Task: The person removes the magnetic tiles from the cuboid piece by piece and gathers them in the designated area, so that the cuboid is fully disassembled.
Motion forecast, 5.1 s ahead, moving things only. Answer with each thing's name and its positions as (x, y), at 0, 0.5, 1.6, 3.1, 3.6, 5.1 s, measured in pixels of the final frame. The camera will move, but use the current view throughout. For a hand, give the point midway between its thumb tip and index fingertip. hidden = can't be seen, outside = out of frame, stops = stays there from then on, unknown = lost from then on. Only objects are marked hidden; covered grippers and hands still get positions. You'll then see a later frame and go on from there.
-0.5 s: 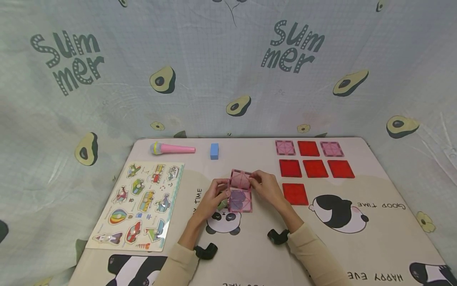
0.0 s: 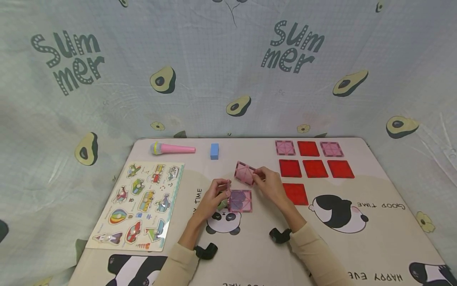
pink square magnetic tile: (245, 173) (261, 171) (305, 173) (322, 190) (322, 191) (324, 193)
right hand: (250, 175) (266, 172) (312, 174) (326, 185) (325, 190) (322, 182)

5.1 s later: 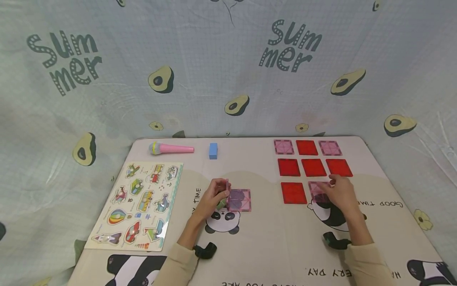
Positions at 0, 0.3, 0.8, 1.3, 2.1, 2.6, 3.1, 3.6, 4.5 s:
pink square magnetic tile: (240, 200) (240, 200) (240, 200) (240, 200) (240, 200) (239, 200) (242, 199) (248, 198) (252, 193)
right hand: (320, 181) (310, 178) (289, 175) (270, 178) (244, 195) (241, 201) (244, 201) (249, 198) (254, 188)

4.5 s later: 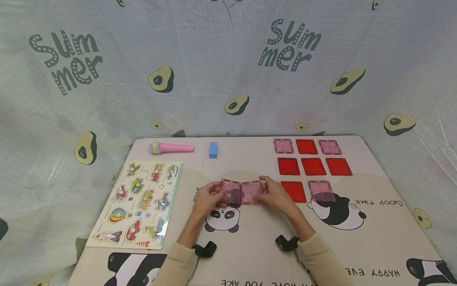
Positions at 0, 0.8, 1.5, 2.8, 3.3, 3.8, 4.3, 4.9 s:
pink square magnetic tile: (251, 192) (252, 192) (255, 187) (299, 176) (320, 176) (337, 177) (350, 181) (350, 188)
right hand: (253, 187) (254, 187) (257, 187) (303, 176) (324, 175) (340, 177) (356, 179) (359, 186)

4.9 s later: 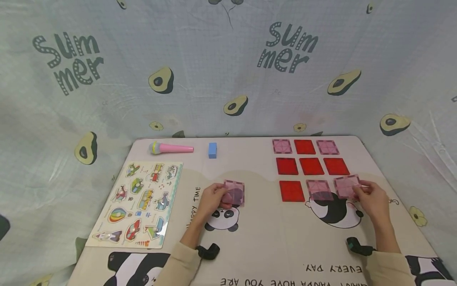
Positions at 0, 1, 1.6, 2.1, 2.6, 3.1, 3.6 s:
pink square magnetic tile: (233, 192) (279, 218) (294, 223) (300, 223) stops
left hand: (224, 188) (268, 216) (282, 220) (287, 219) (287, 219) (280, 216) (257, 190)
right hand: (356, 185) (351, 188) (350, 188) (349, 188) (350, 183) (334, 174) (315, 165)

